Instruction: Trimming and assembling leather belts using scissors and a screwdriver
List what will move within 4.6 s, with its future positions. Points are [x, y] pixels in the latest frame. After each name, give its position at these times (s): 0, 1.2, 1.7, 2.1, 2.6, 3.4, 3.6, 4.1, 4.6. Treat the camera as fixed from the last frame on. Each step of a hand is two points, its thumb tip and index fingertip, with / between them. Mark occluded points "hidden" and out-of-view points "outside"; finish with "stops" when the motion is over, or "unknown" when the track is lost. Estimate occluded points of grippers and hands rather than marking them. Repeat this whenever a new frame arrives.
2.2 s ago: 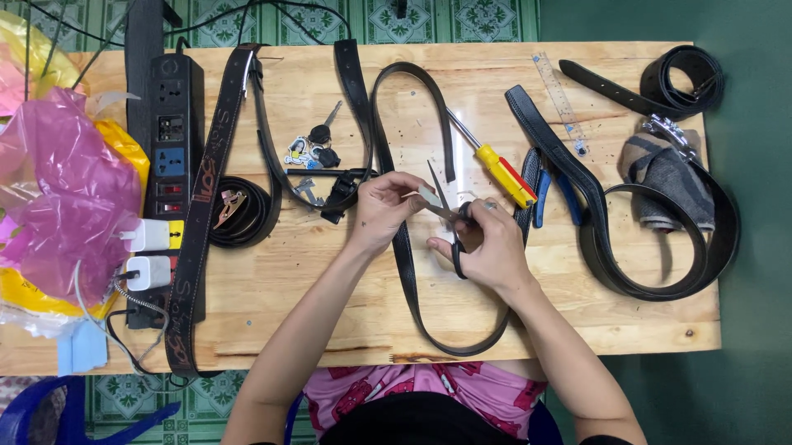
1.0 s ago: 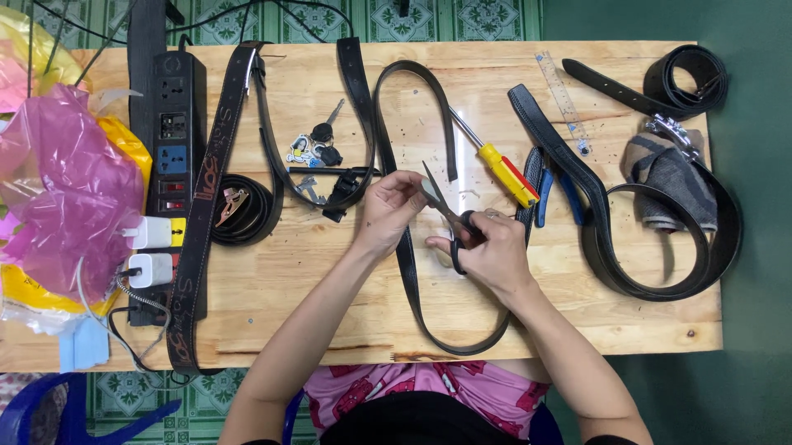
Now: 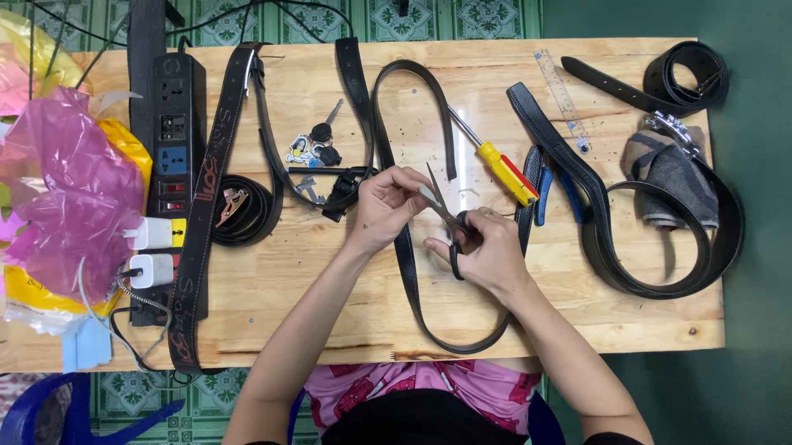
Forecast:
black-handled scissors: [449, 220] [449, 218] [449, 216] [451, 218] [452, 217] [454, 210] [461, 205] [468, 203] [473, 184]
small translucent plastic piece: [427, 194] [429, 198] [432, 197] [436, 205] [439, 206] [434, 188] [432, 187] [437, 186] [439, 191]
left hand: [431, 198]/[421, 187] [430, 200]/[422, 192] [432, 199]/[425, 194] [435, 204]/[429, 196] [438, 208]/[433, 199] [428, 191]/[428, 179] [423, 187]/[425, 175] [427, 190]/[419, 174] [445, 202]/[448, 198]
right hand: [426, 241]/[459, 244] [430, 242]/[467, 243] [430, 238]/[467, 242] [428, 240]/[463, 236] [431, 240]/[465, 237] [432, 231]/[465, 241] [434, 225]/[466, 237] [449, 216]/[475, 239] [477, 212]/[486, 194]

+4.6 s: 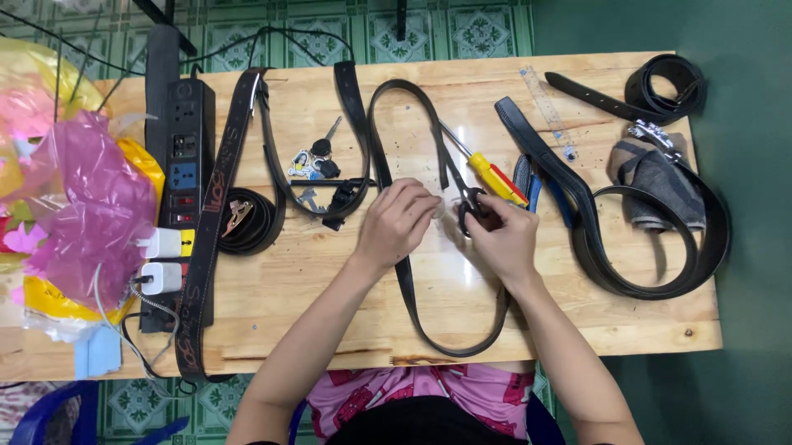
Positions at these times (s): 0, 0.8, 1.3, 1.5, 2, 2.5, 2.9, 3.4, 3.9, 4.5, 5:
black-handled scissors: [463, 189] [470, 185] [473, 186] [471, 179] [462, 213] [454, 212] stops
thin whitish plastic strip: hidden hidden hidden hidden [417, 138] [424, 138] [432, 147] [441, 153] stops
left hand: [436, 206]/[440, 203] [370, 84]/[374, 82] [347, 90]/[375, 72] [411, 139]/[418, 133] [419, 140]/[426, 131] [422, 142]/[427, 123] [430, 152]/[429, 119] [449, 175]/[449, 129] [452, 179]/[452, 133] stops
right hand: [468, 216]/[476, 199] [474, 212]/[482, 197] [469, 206]/[481, 199] [475, 210]/[482, 197] [459, 252]/[461, 244] [457, 254]/[456, 250] [461, 253]/[451, 244] [453, 245]/[444, 238] stops

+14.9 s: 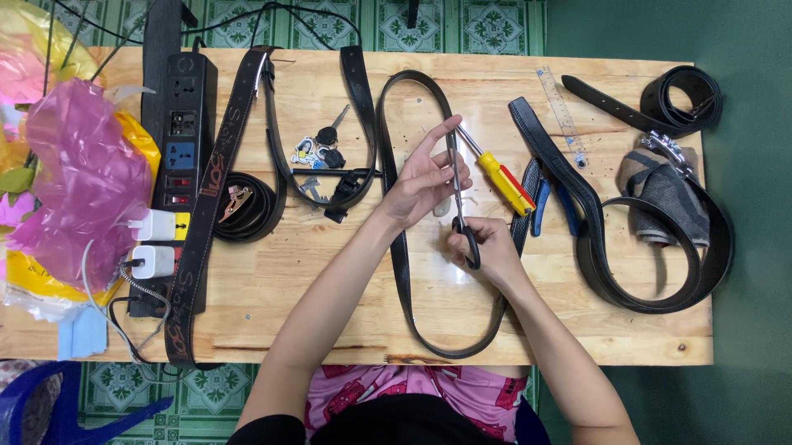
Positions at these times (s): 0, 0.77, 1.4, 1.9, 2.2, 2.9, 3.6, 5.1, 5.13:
black-handled scissors: [459, 209] [458, 208] [459, 207] [453, 213] [479, 212] [480, 199] [469, 199] [478, 196] [479, 196]
thin whitish plastic strip: [452, 159] [452, 160] [453, 160] [436, 158] [419, 138] [452, 159] [454, 150] [477, 151] [476, 151]
left hand: [455, 171]/[458, 120] [453, 171]/[459, 120] [453, 172]/[457, 120] [430, 143]/[433, 105] [410, 125]/[405, 90] [447, 159]/[451, 149] [452, 156]/[452, 142] [474, 156]/[475, 146] [473, 157]/[474, 146]
right hand: [443, 238]/[452, 249] [442, 239]/[453, 250] [443, 235]/[453, 251] [443, 245]/[452, 262] [452, 250]/[452, 252] [453, 222]/[458, 230] [442, 226]/[449, 233] [449, 226]/[464, 231] [449, 225]/[465, 231]

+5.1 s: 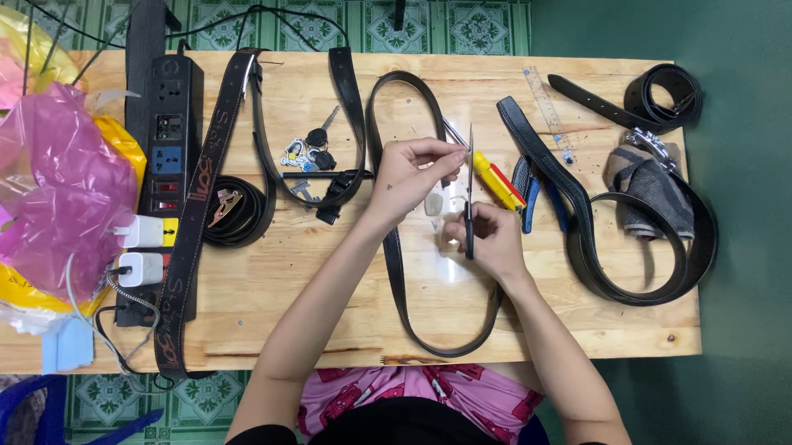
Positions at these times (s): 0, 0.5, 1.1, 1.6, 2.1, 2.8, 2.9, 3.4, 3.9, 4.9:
left hand: [464, 156]/[465, 146] [459, 153]/[459, 138] [458, 147]/[457, 135] [458, 152]/[457, 141] [457, 147]/[457, 135] [460, 149]/[458, 136] [464, 151]/[459, 137] [462, 152]/[460, 139] [464, 148]/[459, 134] [463, 147]/[456, 130]

